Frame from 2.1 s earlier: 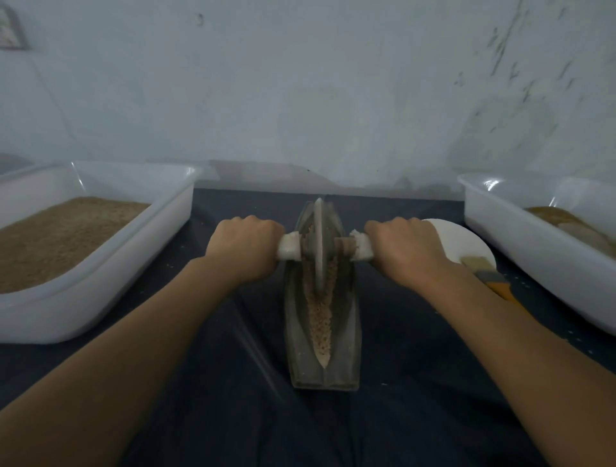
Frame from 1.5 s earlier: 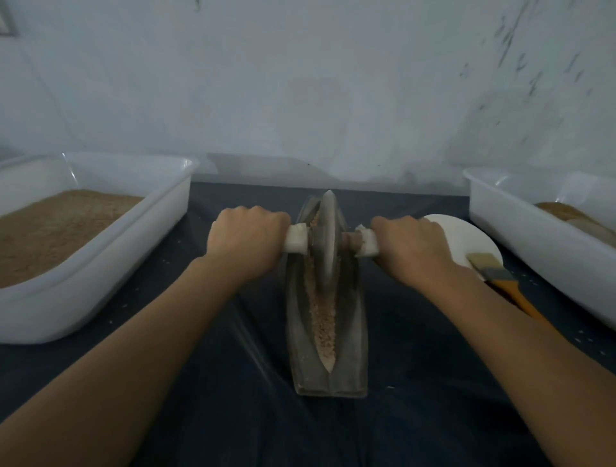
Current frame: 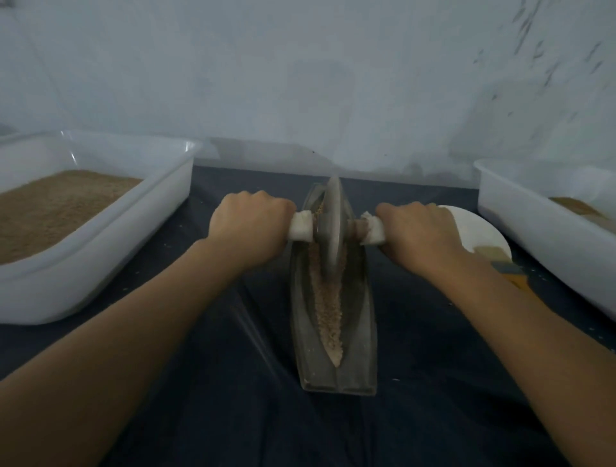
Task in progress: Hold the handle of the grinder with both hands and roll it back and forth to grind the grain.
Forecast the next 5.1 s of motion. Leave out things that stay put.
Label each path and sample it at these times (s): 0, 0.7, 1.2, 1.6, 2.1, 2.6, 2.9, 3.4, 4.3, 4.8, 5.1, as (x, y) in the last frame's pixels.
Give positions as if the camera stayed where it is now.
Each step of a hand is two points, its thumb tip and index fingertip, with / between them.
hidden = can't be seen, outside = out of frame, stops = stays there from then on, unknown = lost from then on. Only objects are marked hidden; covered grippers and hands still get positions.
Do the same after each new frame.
metal grinding wheel with wooden handle: (333, 227) (328, 234) (337, 269) (337, 225) (332, 266) (337, 250) (334, 262) (337, 255) (339, 270) (331, 229) (329, 269)
left hand: (280, 228)/(278, 223) (280, 238)/(275, 232) (265, 272)/(264, 258) (280, 218)/(279, 214) (267, 272)/(265, 260) (276, 248)/(275, 237) (265, 267)/(262, 255) (273, 248)/(274, 238) (253, 278)/(260, 258) (279, 230)/(275, 224) (260, 284)/(256, 267)
right hand: (381, 232)/(389, 226) (388, 240)/(393, 230) (411, 287)/(421, 269) (380, 233)/(389, 228) (407, 275)/(416, 263) (389, 265)/(401, 251) (403, 273)/(415, 259) (398, 271)/(407, 254) (411, 289)/(424, 276) (386, 233)/(391, 226) (416, 279)/(418, 264)

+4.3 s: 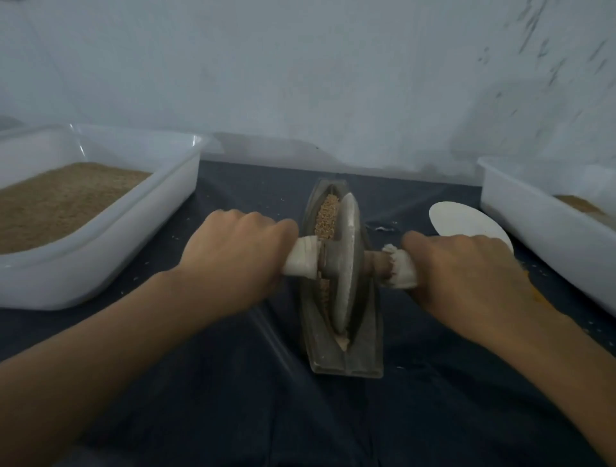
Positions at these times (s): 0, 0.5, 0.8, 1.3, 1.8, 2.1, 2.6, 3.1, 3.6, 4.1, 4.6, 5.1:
metal grinding wheel with wooden handle: (346, 262) (337, 223) (335, 261) (342, 229) (332, 226) (334, 230) (340, 224) (341, 263) (337, 226) (334, 227) (344, 262) (331, 224)
left hand: (261, 269)/(269, 249) (285, 223)/(282, 217) (267, 274)/(265, 257) (287, 224)/(287, 217) (285, 232)/(277, 224) (285, 232)/(280, 224) (287, 220)/(284, 213) (257, 285)/(266, 258) (286, 228)/(284, 219) (283, 233)/(279, 225) (270, 264)/(269, 251) (285, 228)/(281, 220)
right hand: (415, 281)/(428, 268) (391, 227)/(396, 220) (420, 272)/(422, 257) (390, 240)/(398, 231) (397, 228)/(396, 219) (389, 232)/(394, 221) (387, 230)/(395, 223) (424, 286)/(429, 266) (390, 229)/(393, 220) (386, 229)/(391, 220) (412, 285)/(422, 267) (388, 227)/(387, 217)

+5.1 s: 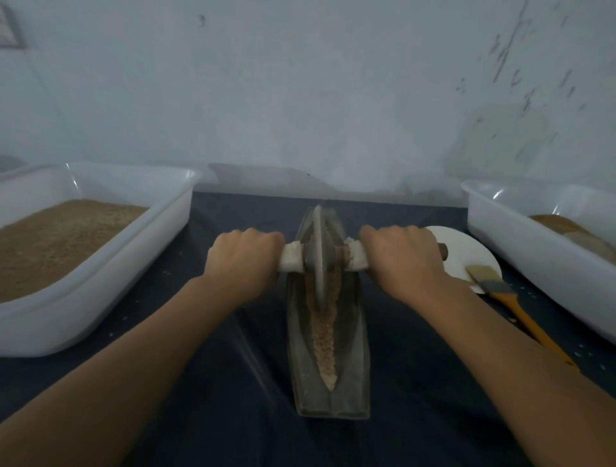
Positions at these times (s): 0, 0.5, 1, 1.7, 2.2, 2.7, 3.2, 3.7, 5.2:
metal grinding wheel with wooden handle: (320, 255) (323, 267) (330, 298) (322, 290) (316, 252) (329, 288) (325, 276) (323, 257) (323, 259)
left hand: (275, 261)/(271, 254) (276, 273)/(269, 264) (269, 298)/(266, 287) (272, 300)/(267, 287) (279, 259)/(270, 254) (272, 290)/(267, 278) (277, 280)/(272, 268) (278, 263)/(272, 257) (273, 266)/(271, 256)
right hand: (376, 256)/(374, 247) (372, 270)/(376, 258) (386, 316)/(395, 293) (383, 294)/(385, 282) (373, 250)/(368, 244) (370, 294)/(384, 282) (363, 279)/(369, 272) (362, 261)/(369, 252) (362, 260)/(369, 254)

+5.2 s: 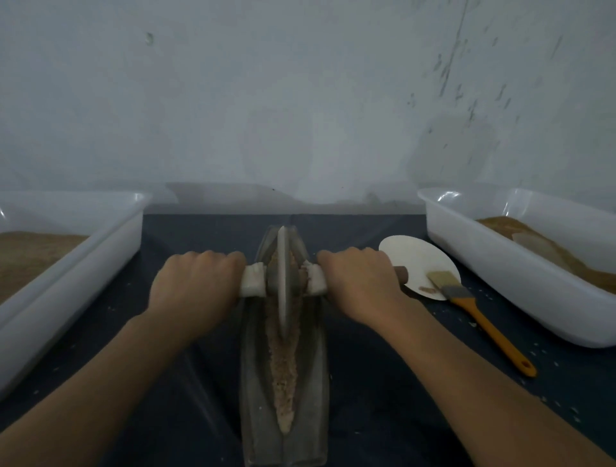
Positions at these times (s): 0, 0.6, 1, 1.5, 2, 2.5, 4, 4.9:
metal grinding wheel with wooden handle: (283, 280) (284, 310) (284, 286) (289, 291) (290, 321) (286, 281) (283, 260) (284, 288)
left hand: (230, 291)/(226, 281) (219, 329)/(216, 313) (232, 291)/(226, 283) (230, 293)/(225, 286) (219, 333)/(215, 321) (232, 289)/(228, 282) (233, 271)/(228, 265) (229, 296)/(226, 285)
right hand: (323, 277)/(329, 271) (334, 313)/(337, 299) (323, 285)/(323, 270) (327, 291)/(333, 282) (344, 330)/(348, 315) (324, 279)/(328, 271) (343, 266)/(331, 254) (326, 290)/(325, 274)

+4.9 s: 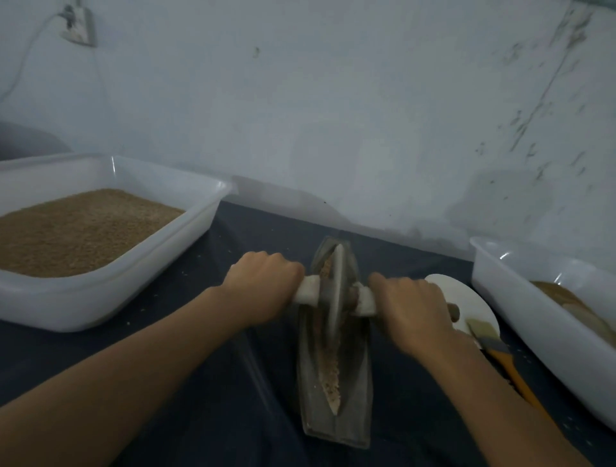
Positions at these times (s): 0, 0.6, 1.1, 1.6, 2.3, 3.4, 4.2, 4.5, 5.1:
metal grinding wheel with wooden handle: (336, 295) (335, 282) (338, 306) (344, 325) (330, 318) (333, 289) (328, 281) (328, 331) (328, 298)
left hand: (287, 289)/(289, 279) (289, 280)/(288, 271) (284, 295)/(286, 284) (280, 313)/(285, 298) (281, 318)/(281, 303) (286, 286)/(284, 273) (289, 281)/(282, 272) (271, 328)/(274, 308) (280, 298)/(273, 287)
right hand: (371, 307)/(376, 293) (403, 312)/(393, 293) (407, 343)/(407, 326) (409, 374)/(414, 351) (410, 360)/(406, 332) (390, 305)/(391, 296) (390, 295)/(388, 284) (408, 377)/(410, 345) (387, 314)/(390, 300)

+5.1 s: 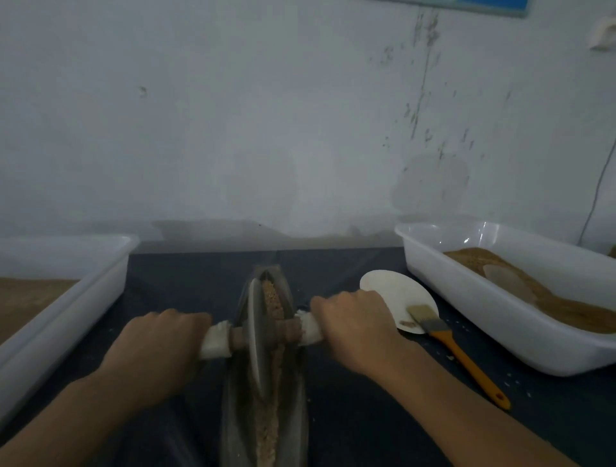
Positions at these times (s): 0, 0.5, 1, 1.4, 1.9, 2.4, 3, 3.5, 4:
metal grinding wheel with wooden handle: (260, 335) (258, 322) (261, 371) (263, 326) (265, 325) (269, 371) (265, 357) (257, 303) (269, 362)
left hand: (208, 351)/(196, 342) (206, 340)/(195, 333) (183, 387)/(190, 371) (203, 339)/(197, 332) (200, 341)/(193, 333) (159, 415)/(169, 381) (174, 386)/(177, 367) (207, 317)/(196, 313) (161, 400)/(170, 372)
right hand: (325, 332)/(323, 317) (322, 315)/(321, 307) (339, 375)/(344, 362) (321, 329)/(323, 317) (325, 327)/(327, 316) (353, 384)/(352, 365) (347, 363)/(346, 346) (327, 291)/(321, 284) (347, 373)/(350, 358)

